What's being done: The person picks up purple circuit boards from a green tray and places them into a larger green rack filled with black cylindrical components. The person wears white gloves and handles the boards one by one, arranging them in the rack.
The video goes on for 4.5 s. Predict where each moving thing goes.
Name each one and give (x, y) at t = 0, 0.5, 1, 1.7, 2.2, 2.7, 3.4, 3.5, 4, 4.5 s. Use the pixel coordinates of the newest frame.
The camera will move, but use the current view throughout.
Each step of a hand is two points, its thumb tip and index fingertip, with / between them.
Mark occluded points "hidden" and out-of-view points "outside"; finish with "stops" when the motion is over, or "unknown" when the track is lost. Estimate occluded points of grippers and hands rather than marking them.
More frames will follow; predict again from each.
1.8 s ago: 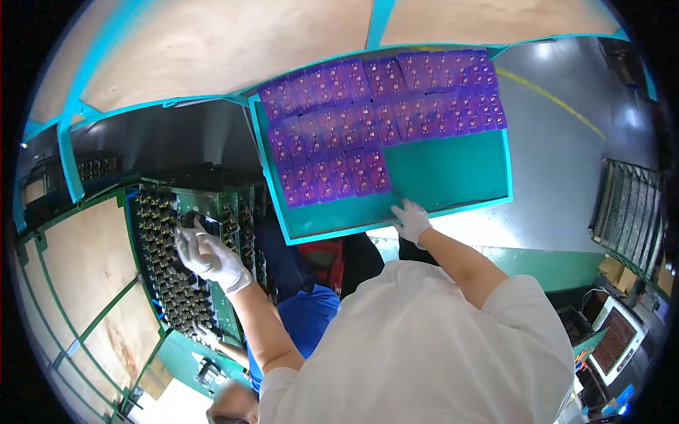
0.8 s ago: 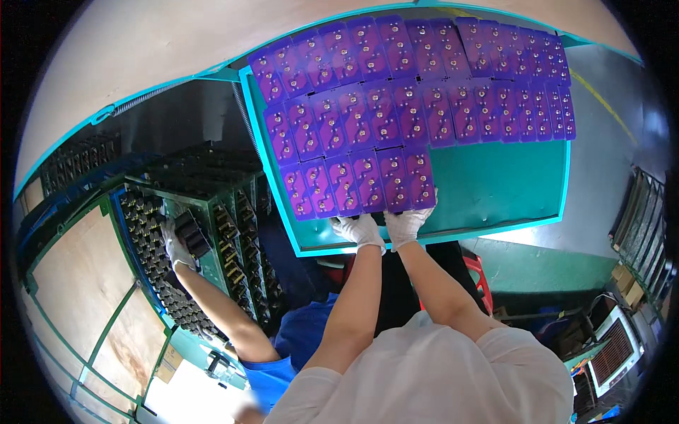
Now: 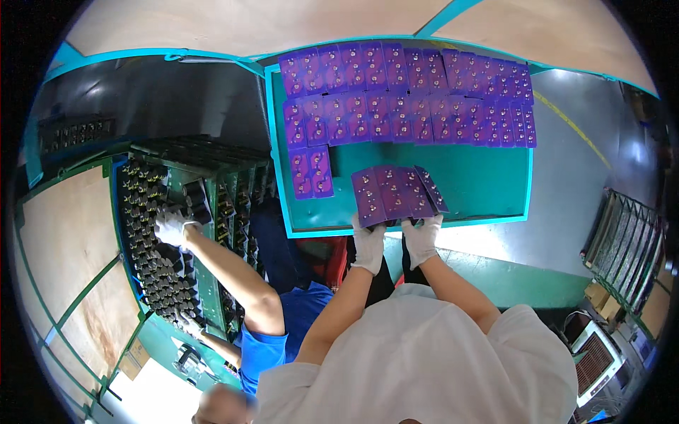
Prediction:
bunch of four purple circuit boards: (398, 194) (463, 225) (540, 303) (574, 280) (592, 296) (582, 296) (543, 305) (539, 304) (524, 356) (494, 352)
left hand: (382, 221)/(370, 207) (386, 274)/(373, 225) outside/(476, 332) (530, 377)/(535, 313) (549, 371)/(547, 288) (468, 350)/(510, 316) (453, 341)/(449, 290) (456, 331)/(444, 285) (434, 357)/(430, 332) (400, 369)/(394, 339)
right hand: (401, 216)/(414, 202) (461, 231)/(476, 188) (505, 243)/(511, 206) (571, 225)/(557, 201) (563, 262)/(586, 231) (556, 282)/(570, 236) (585, 255)/(565, 262) (586, 259)/(564, 264) (582, 309)/(567, 319) (566, 287)/(511, 292)

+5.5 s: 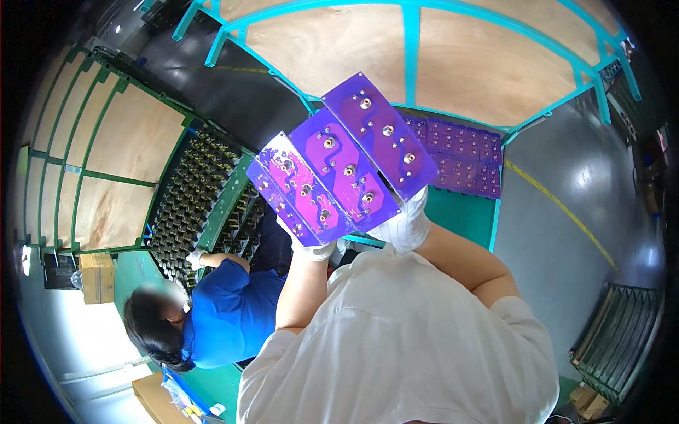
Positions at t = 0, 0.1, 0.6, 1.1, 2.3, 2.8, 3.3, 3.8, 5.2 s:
bunch of four purple circuit boards: (344, 167) (344, 167) (318, 170) (247, 152) (197, 193) (203, 184) hidden hidden hidden
pair of purple circuit boards: (314, 181) (314, 181) (314, 181) (314, 181) (314, 181) (314, 181) (314, 181) (321, 178) (380, 151)
left hand: (286, 196)/(304, 167) (286, 197)/(305, 170) (276, 182)/(291, 164) (226, 182)/(234, 167) (203, 169)/(198, 168) (221, 140)/(208, 137) (350, 226)/(350, 223) (329, 204)/(311, 202) (336, 206)/(321, 173)
right hand: (408, 162)/(367, 144) (398, 172)/(364, 150) (346, 177)/(333, 160) (266, 163)/(265, 145) (206, 196)/(202, 205) (279, 192)/(275, 190) (395, 230)/(402, 229) (472, 279)/(471, 282) (379, 174)/(364, 152)

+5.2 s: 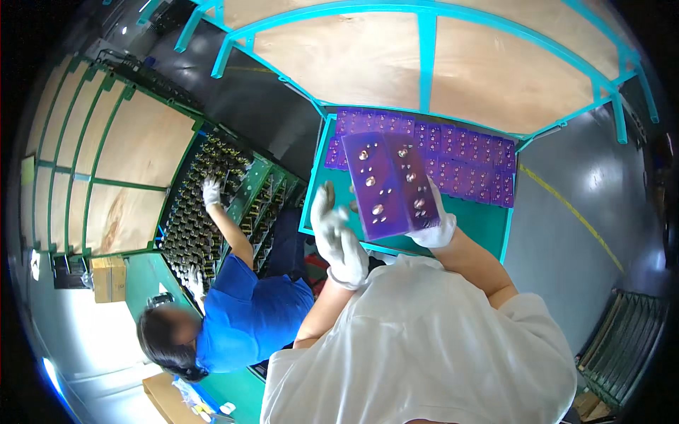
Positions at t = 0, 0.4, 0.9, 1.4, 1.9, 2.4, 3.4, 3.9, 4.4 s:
pair of purple circuit boards: (390, 184) (379, 187) (403, 207) (400, 210) (363, 203) (333, 189) (265, 189) (255, 192) (260, 187)
left hand: (346, 232)/(331, 197) (365, 209)/(354, 182) (369, 208)/(388, 187) (356, 205)/(385, 191) (328, 195)/(350, 181) (287, 177)/(305, 175) (246, 195)/(244, 189) (257, 199)/(248, 189) (298, 191)/(283, 179)
right hand: (391, 198)/(375, 174) (407, 198)/(374, 189) (431, 187)/(410, 189) (434, 188)/(413, 163) (376, 166)/(363, 164) (342, 144)/(336, 158) (284, 173)/(268, 170) (260, 169)/(250, 180) (297, 179)/(293, 168)

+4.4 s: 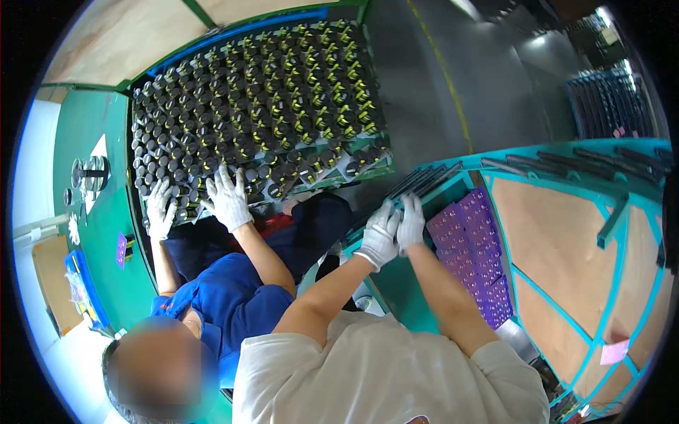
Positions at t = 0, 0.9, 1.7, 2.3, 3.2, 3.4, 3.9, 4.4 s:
bunch of four purple circuit boards: (482, 332) (482, 332) (482, 332) (482, 332) (473, 343) (462, 350) (470, 357) (509, 384)
pair of purple circuit boards: (480, 321) (480, 321) (480, 321) (480, 321) (458, 323) (438, 326) (448, 348) (448, 348)
left hand: (398, 239)/(398, 214) (394, 315)/(388, 308) (411, 300)/(405, 294) (449, 324)/(449, 315) (448, 341)/(449, 337) (436, 343)/(435, 339) (455, 357)/(453, 348) (482, 384)/(494, 378)
right hand: (399, 212)/(406, 196) (374, 385)/(374, 383) (417, 355)/(419, 353) (455, 337)/(466, 336) (454, 342)/(462, 346) (450, 352)/(456, 354) (451, 356)/(454, 357) (489, 379)/(494, 372)

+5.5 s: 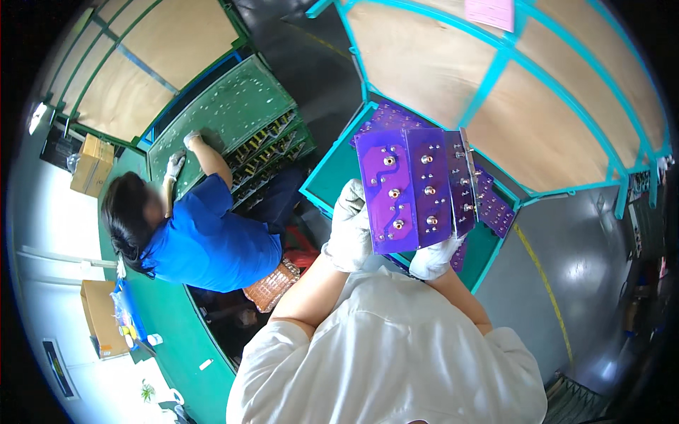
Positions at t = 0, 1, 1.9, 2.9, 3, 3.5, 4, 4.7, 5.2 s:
bunch of four purple circuit boards: (418, 190) (303, 158) (328, 130) (238, 96) (235, 98) (238, 108) (236, 108) (241, 99) (241, 99)
left hand: (376, 197)/(371, 200) (261, 180)/(270, 163) (275, 171)/(287, 154) (220, 110)/(228, 105) (219, 112)/(225, 108) (228, 129)/(228, 126) (222, 139)/(219, 148) (238, 127)/(236, 130) (241, 123)/(228, 126)
right hand: (437, 220)/(446, 195) (335, 190)/(375, 157) (356, 156)/(374, 120) (249, 101)/(259, 88) (243, 104)/(254, 90) (267, 115)/(266, 106) (265, 115)/(268, 106) (261, 105)/(268, 103) (258, 109)/(266, 103)

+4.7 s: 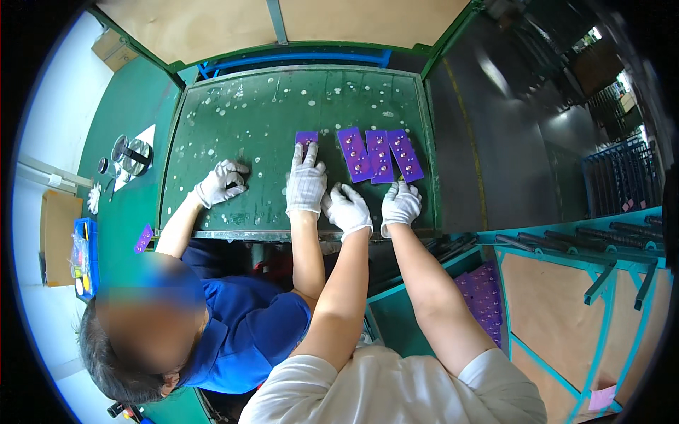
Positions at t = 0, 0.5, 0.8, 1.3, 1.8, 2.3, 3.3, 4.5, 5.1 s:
pair of purple circuit boards: (438, 402) (438, 402) (438, 402) (438, 402) (438, 402) (444, 394) outside outside (480, 413)
left hand: (346, 188)/(339, 187) (352, 181)/(332, 172) (385, 235)/(373, 214) (403, 343)/(406, 335) (383, 401)/(385, 393) (427, 406)/(438, 392) outside outside (459, 404)/(485, 363)
right hand: (395, 183)/(402, 181) (385, 179)/(397, 173) (405, 261)/(408, 255) (395, 399)/(392, 400) (401, 416)/(408, 416) (433, 401)/(444, 397) outside outside (478, 421)/(486, 409)

